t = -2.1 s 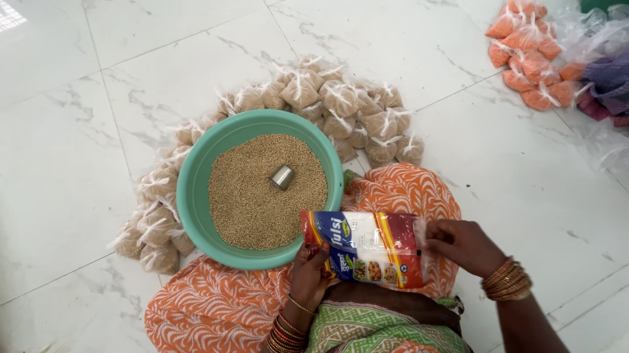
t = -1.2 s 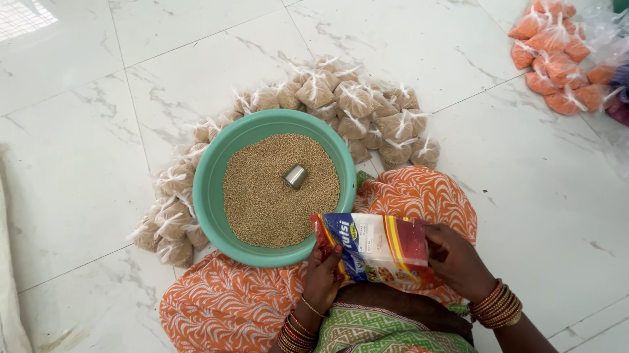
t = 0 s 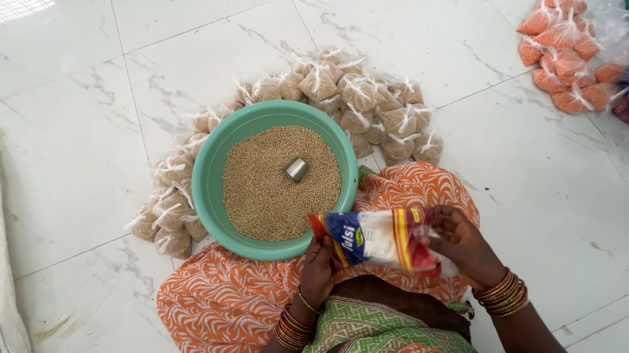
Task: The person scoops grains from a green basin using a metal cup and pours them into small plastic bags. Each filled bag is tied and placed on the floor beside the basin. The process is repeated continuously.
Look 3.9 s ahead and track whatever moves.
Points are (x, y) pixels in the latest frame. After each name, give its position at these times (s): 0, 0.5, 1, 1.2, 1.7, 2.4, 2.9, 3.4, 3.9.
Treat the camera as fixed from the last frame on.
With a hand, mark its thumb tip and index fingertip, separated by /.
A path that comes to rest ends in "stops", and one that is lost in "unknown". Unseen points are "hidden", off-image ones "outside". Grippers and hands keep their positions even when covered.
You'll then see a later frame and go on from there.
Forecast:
Tulsi printed plastic packet: (374, 240) (363, 222) (515, 289) (530, 288) stops
stack of white plastic bags: (385, 240) (475, 214) (547, 123) (413, 121) (389, 138) (382, 164) stops
small clear plastic bag: hidden hidden hidden hidden hidden hidden hidden (485, 208) (308, 234)
left hand: (326, 237)/(337, 231) (316, 227)/(326, 220) (477, 289)/(471, 245) (455, 296)/(465, 283) (404, 270)/(415, 267) (374, 260)/(384, 265) (366, 261)/(377, 266) (371, 256)/(384, 260) (271, 224)/(289, 204)
right hand: (428, 235)/(429, 208) (525, 223)/(524, 203) (559, 148)/(563, 136) (436, 136)/(422, 130) (405, 136)/(395, 139) (433, 191)/(434, 171) (424, 206)/(424, 193) (496, 198)/(503, 190) (349, 188)/(342, 132)

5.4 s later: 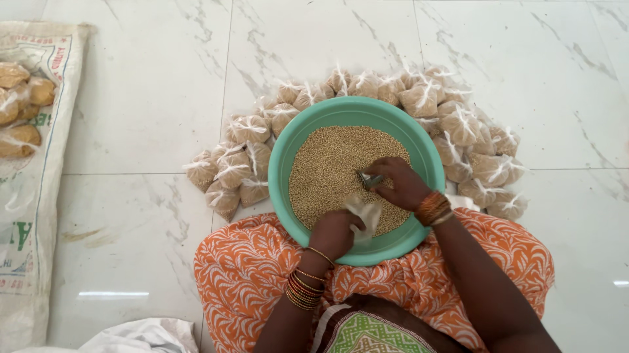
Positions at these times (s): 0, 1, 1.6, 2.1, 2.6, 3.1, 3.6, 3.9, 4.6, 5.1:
small clear plastic bag: (363, 217) (362, 230) (359, 227) (361, 229) (362, 228) (363, 228) (362, 230) (362, 229) (361, 229) (355, 202)
small steel cup: (370, 178) (324, 195) (325, 174) (330, 179) (342, 174) (342, 177) (353, 171) (347, 174) (350, 173) (355, 170)
left hand: (350, 230)/(362, 231) (352, 241)/(358, 243) (353, 241)/(358, 243) (354, 240)/(359, 240) (353, 238)/(358, 239) (354, 238)/(358, 239) (353, 235)/(357, 238) (353, 234)/(356, 236) (351, 234)/(357, 237) (350, 216)/(350, 208)
right hand: (376, 191)/(366, 172) (329, 204)/(321, 200) (336, 189)/(337, 182) (336, 196)/(325, 162) (346, 190)/(338, 158) (333, 199)/(331, 163) (332, 205)/(332, 165) (335, 202)/(336, 162) (342, 194)/(351, 153) (367, 176)/(353, 159)

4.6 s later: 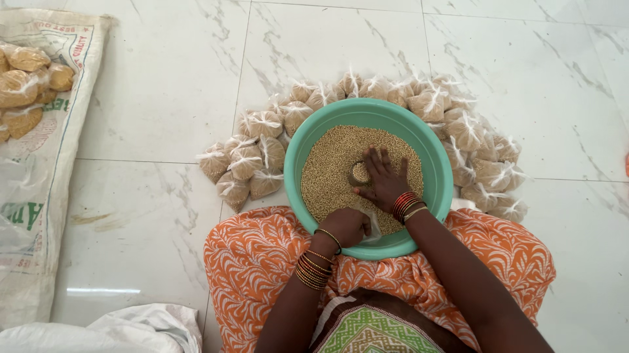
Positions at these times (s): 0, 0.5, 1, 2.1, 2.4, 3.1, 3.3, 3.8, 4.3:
small clear plastic bag: (371, 227) (366, 199) (368, 198) (353, 199) (361, 196) (360, 209) (359, 208) (363, 213) (367, 213)
small steel cup: (361, 173) (365, 171) (398, 162) (368, 196) (392, 177) (336, 164) (330, 170) (358, 162) (360, 161)
left hand: (360, 231)/(366, 234) (361, 213)/(361, 205) (357, 212)/(360, 180) (360, 208)/(361, 181) (357, 211)/(355, 181) (361, 225)/(372, 207) (361, 227)/(372, 211) stops
right hand: (352, 193)/(363, 153) (376, 178)/(364, 160) (385, 176)/(393, 143) (365, 207)/(367, 183) (389, 186)/(391, 166) (341, 165)/(335, 158) (327, 178)/(329, 169) (363, 174)/(367, 165) (383, 172)/(381, 158)

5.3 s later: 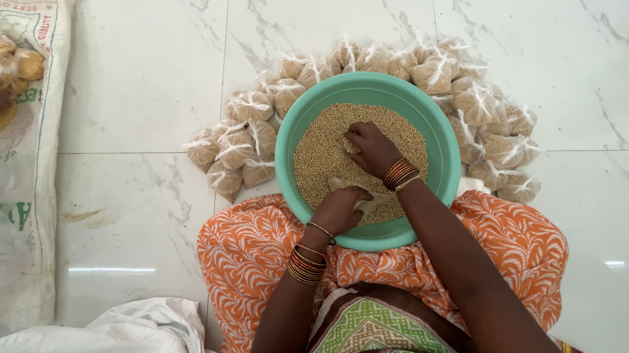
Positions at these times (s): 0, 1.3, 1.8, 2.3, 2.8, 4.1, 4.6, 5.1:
small clear plastic bag: (364, 200) (364, 199) (363, 199) (364, 194) (362, 192) (361, 196) (360, 186) (367, 190)
small steel cup: (352, 143) (353, 140) (354, 142) (363, 143) (384, 184) (400, 170) stops
left hand: (359, 212)/(370, 199) (359, 210)/(369, 197) (359, 210)/(368, 197) (360, 199)/(364, 174) (357, 200)/(365, 168) (344, 181)/(356, 165) (335, 182)/(340, 175) (355, 190)/(347, 192)
right hand: (349, 157)/(346, 138) (349, 156)/(352, 140) (353, 157)/(361, 145) (354, 156)/(360, 130) (385, 201)/(383, 164) (381, 192)/(367, 181) (377, 184)/(386, 179) (379, 175)/(383, 166)

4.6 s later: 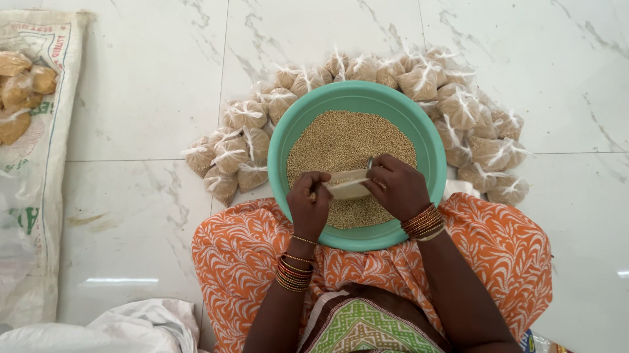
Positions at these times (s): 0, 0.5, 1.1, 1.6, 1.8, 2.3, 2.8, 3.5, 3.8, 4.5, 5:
small clear plastic bag: (347, 185) (357, 190) (342, 212) (351, 213) (347, 208) (347, 200) (349, 205) (344, 187) (342, 185) (343, 184) (344, 180)
left hand: (322, 181)/(327, 175) (343, 190)/(336, 193) (345, 190)/(347, 196) (346, 192)/(350, 197) (341, 182)/(342, 191) (345, 188)/(339, 190) (340, 186)/(343, 181) (341, 178)/(345, 178) (340, 178)/(343, 179) (341, 177)/(338, 178) (323, 179)/(327, 178)
right hand: (363, 183)/(372, 179) (367, 176)/(370, 166) (341, 220)/(349, 225) (352, 188)/(352, 184) (351, 180)/(348, 180) (345, 177)/(345, 174) (346, 177)/(344, 170) (346, 180)/(351, 169) (343, 182)/(348, 175) (346, 178)/(352, 180) (358, 174)/(365, 175)

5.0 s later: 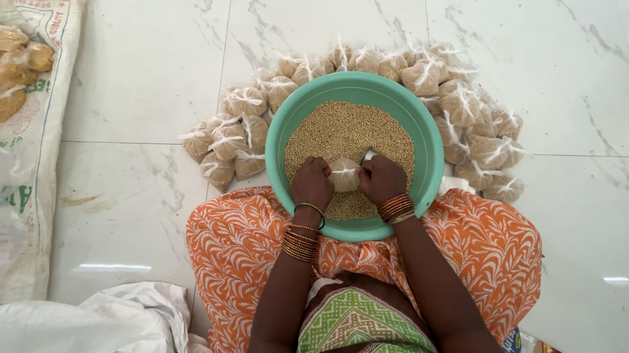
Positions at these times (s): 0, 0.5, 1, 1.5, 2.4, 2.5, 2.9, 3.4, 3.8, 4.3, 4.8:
small clear plastic bag: (344, 176) (345, 176) (345, 177) (343, 182) (290, 152) (253, 138) (238, 128) (245, 126) stops
left hand: (323, 174)/(327, 173) (335, 172)/(330, 175) (339, 177)/(331, 180) (346, 177)/(337, 167) (295, 155)/(280, 138) (263, 139)/(243, 126) (243, 117)/(222, 114) (270, 135)/(267, 128) (354, 209)/(353, 202) (352, 212)/(348, 203) (354, 195)/(353, 189)
right hand: (358, 170)/(365, 171) (349, 170)/(353, 166) (351, 174)/(351, 172) (349, 176)/(349, 171) (386, 147)/(389, 133) (388, 146)/(390, 133) (382, 147)/(384, 133) (449, 129)/(447, 122) (441, 179)/(445, 176) (438, 188)/(448, 175) (459, 148)/(464, 148)

